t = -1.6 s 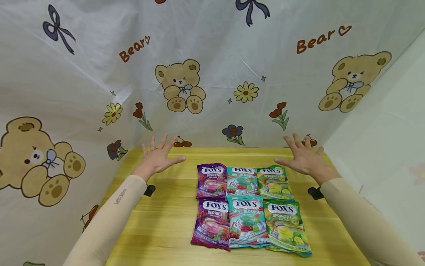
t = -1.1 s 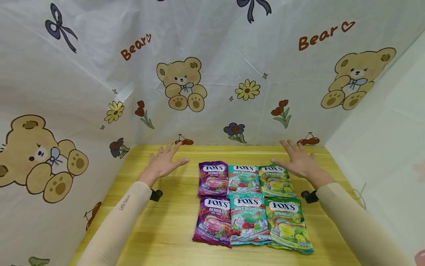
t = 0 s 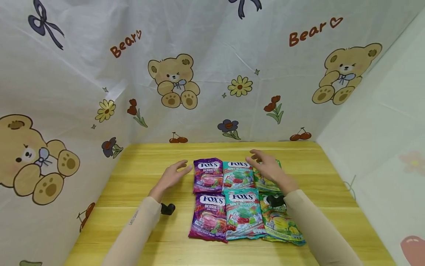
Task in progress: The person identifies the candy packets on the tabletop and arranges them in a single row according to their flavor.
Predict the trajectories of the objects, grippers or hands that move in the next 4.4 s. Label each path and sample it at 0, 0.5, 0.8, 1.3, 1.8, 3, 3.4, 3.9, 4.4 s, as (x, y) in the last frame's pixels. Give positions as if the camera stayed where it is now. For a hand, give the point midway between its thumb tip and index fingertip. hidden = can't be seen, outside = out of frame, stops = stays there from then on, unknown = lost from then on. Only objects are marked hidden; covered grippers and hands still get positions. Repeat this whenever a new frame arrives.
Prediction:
purple Fox's Berries candy packet: (208, 176) (208, 176) (208, 176) (207, 175) (206, 175) (201, 172) (195, 170) (187, 168) (179, 164)
left hand: (192, 163) (197, 172) (198, 175) (197, 176) (197, 175) (193, 171) (186, 168) (177, 166) (168, 163)
right hand: (251, 155) (236, 160) (229, 163) (221, 169) (221, 170) (214, 168) (210, 168) (201, 167) (193, 167)

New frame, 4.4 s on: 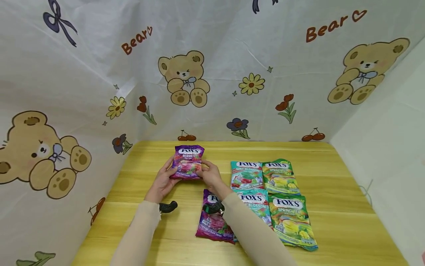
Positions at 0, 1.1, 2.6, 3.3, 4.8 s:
purple Fox's Berries candy packet: (187, 163) (176, 154) stops
left hand: (177, 161) (165, 155) (161, 156) (155, 166) (193, 193)
right hand: (201, 166) (190, 162) (186, 163) (195, 166) (237, 199)

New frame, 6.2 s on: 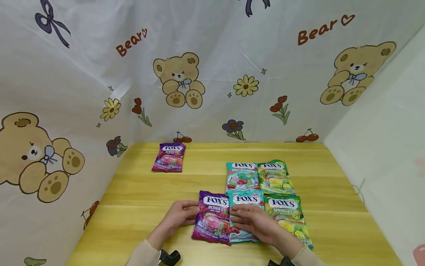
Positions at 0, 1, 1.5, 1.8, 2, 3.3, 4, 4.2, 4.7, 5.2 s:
purple Fox's Berries candy packet: (212, 217) (208, 218) (206, 218) (206, 218) (205, 217) (205, 190) (201, 173) (200, 170) (198, 163) (197, 158)
left hand: (202, 207) (198, 210) (196, 209) (195, 208) (195, 207) (193, 181) (189, 166) (189, 164) (187, 160) (186, 155)
right hand: (237, 210) (231, 214) (228, 216) (228, 216) (227, 215) (223, 188) (214, 176) (213, 173) (210, 166) (209, 161)

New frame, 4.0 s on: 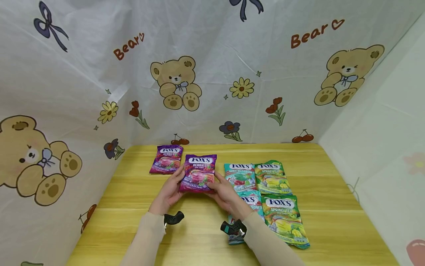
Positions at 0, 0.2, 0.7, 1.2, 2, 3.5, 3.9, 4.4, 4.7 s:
purple Fox's Berries candy packet: (199, 174) (198, 171) (195, 164) (194, 160) stops
left hand: (187, 167) (186, 166) (184, 161) (184, 157) (181, 157) (187, 165) (203, 175) (216, 184) (220, 185)
right hand: (212, 176) (211, 174) (208, 167) (207, 162) (205, 162) (208, 172) (221, 178) (243, 180) (253, 180)

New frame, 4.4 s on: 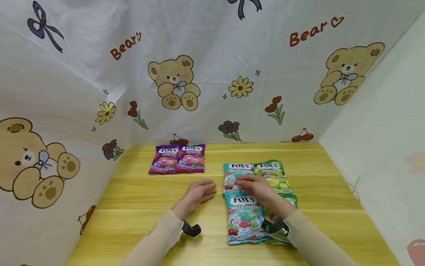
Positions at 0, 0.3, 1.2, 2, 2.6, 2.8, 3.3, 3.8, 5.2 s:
teal Fox's Mint Blossom candy packet: (238, 177) (238, 177) (239, 178) (238, 178) (236, 177) (237, 176) (235, 173) (230, 169) (213, 158)
left hand: (216, 184) (219, 185) (226, 181) (228, 179) (228, 176) (228, 174) (226, 170) (221, 166) (204, 157)
right hand: (242, 180) (252, 180) (258, 180) (255, 178) (253, 173) (252, 172) (251, 173) (245, 169) (228, 157)

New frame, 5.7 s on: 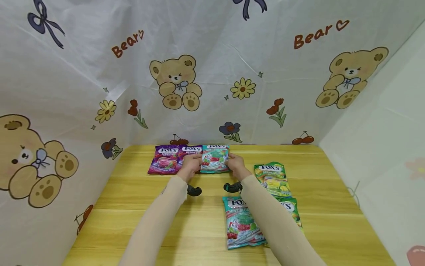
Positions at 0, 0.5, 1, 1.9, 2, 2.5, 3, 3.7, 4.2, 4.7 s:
left hand: (205, 158) (204, 159) (204, 160) (201, 171) (201, 174) (206, 186) (211, 195) (221, 207) (225, 213) (226, 212)
right hand: (229, 159) (231, 160) (234, 161) (242, 168) (244, 170) (252, 180) (257, 192) (265, 206) stops

